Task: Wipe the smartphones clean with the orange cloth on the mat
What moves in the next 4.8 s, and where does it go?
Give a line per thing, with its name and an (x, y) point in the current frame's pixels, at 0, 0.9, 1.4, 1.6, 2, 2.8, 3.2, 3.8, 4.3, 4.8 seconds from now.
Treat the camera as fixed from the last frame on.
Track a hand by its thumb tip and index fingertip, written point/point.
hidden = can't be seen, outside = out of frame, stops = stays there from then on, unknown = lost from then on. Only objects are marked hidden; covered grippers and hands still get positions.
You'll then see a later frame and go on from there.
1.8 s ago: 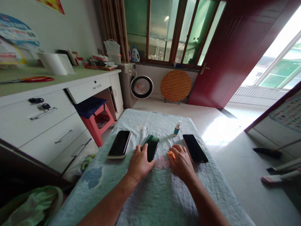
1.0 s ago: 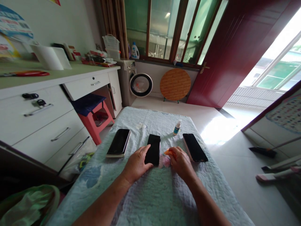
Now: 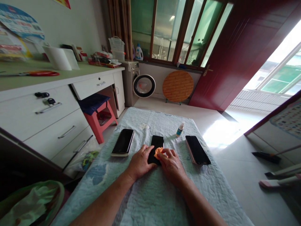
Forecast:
orange cloth: (159, 153) (158, 159) (160, 156) (160, 156) (158, 158) (160, 159) (159, 157) (161, 137) (156, 157) (158, 136)
left hand: (156, 164)/(155, 147) (155, 163)/(155, 148) (156, 164)/(155, 149) (159, 164)/(156, 149) (153, 156)/(154, 156) (150, 156)/(155, 149) (156, 164)/(153, 148) (155, 165)/(153, 149) (158, 164)/(153, 148) (155, 166)/(153, 148)
right hand: (161, 159)/(155, 156) (163, 164)/(157, 163) (165, 160)/(161, 162) (165, 158)/(162, 153) (162, 162)/(160, 162) (160, 159)/(158, 161) (159, 159)/(157, 162) (161, 138)/(159, 139) (159, 159)/(154, 163) (157, 136)/(155, 137)

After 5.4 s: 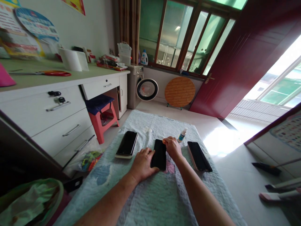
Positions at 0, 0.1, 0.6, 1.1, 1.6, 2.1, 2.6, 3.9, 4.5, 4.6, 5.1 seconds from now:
orange cloth: (165, 142) (164, 141) (156, 140) (157, 142) (158, 145) (156, 155) (153, 169) (163, 167) (161, 168) (164, 168) (156, 166)
left hand: (158, 169)/(156, 153) (158, 170)/(156, 153) (159, 170)/(156, 153) (158, 170)/(152, 143) (158, 171)/(154, 151) (156, 171)/(153, 145) (154, 175)/(156, 150) (152, 168)/(156, 153) (153, 166)/(157, 153) stops
right hand: (165, 141)/(162, 143) (166, 141)/(163, 143) (156, 140)/(154, 143) (154, 154)/(152, 157) (158, 145)/(156, 147) (153, 151)/(151, 155) (154, 170)/(152, 174) (164, 169)/(161, 167) (162, 167)/(160, 165) (165, 166)/(163, 166) (157, 166)/(155, 164)

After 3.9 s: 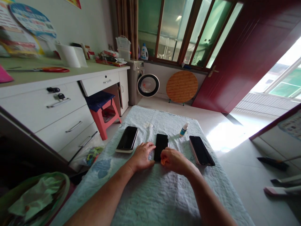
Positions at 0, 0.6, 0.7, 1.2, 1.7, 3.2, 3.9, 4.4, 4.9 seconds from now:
orange cloth: (164, 161) (162, 162) (165, 162) (157, 160) (168, 162) (169, 158) (166, 136) (162, 131) (163, 131)
right hand: (165, 163)/(162, 161) (163, 161)/(161, 159) (166, 160)/(164, 160) (158, 160)/(156, 158) (168, 162)/(168, 160) (170, 155)/(169, 161) (167, 136)/(166, 138) (164, 133)/(161, 134) (165, 134)/(162, 134)

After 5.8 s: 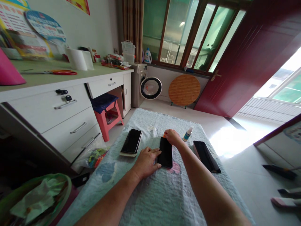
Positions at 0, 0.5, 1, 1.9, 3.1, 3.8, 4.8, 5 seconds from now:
orange cloth: (166, 135) (173, 143) (168, 164) (169, 141) (161, 137) hidden (163, 137) (162, 136)
left hand: (160, 166)/(162, 152) (161, 166)/(163, 151) (161, 167)/(162, 152) (160, 166)/(163, 152) (163, 167)/(162, 153) (161, 165)/(158, 142) (163, 166)/(164, 153) (163, 166)/(164, 153)
right hand: (166, 136)/(164, 137) (173, 141)/(172, 143) (168, 164)/(167, 166) (170, 141)/(168, 141) (162, 137)/(160, 139) (159, 162)/(157, 164) (164, 136)/(164, 139) (163, 136)/(163, 139)

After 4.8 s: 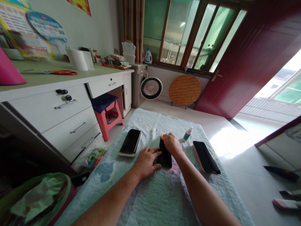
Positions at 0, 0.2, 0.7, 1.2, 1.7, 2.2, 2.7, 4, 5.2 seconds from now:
orange cloth: (163, 137) (161, 136) (164, 137) (167, 137) (170, 138) (171, 141) (164, 143) (167, 139) (167, 138)
right hand: (163, 136)/(163, 139) (163, 136)/(163, 139) (165, 136)/(165, 139) (167, 136)/(167, 139) (171, 138)/(171, 141) (172, 140)/(172, 142) (165, 144)/(163, 146) (169, 146)/(164, 142) (170, 146)/(164, 140)

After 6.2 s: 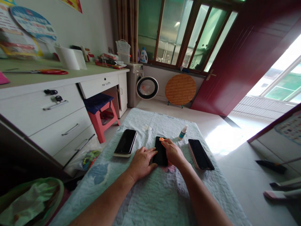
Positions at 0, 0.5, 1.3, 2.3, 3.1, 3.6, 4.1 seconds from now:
orange cloth: (162, 140) (159, 145) (158, 144) (158, 149) (163, 141) (161, 147) (163, 145)
right hand: (165, 147)/(160, 144) (163, 151)/(157, 151) (163, 151)/(155, 149) (164, 159)/(156, 153) (168, 148)/(160, 142) (165, 161)/(157, 151) (167, 155)/(160, 147)

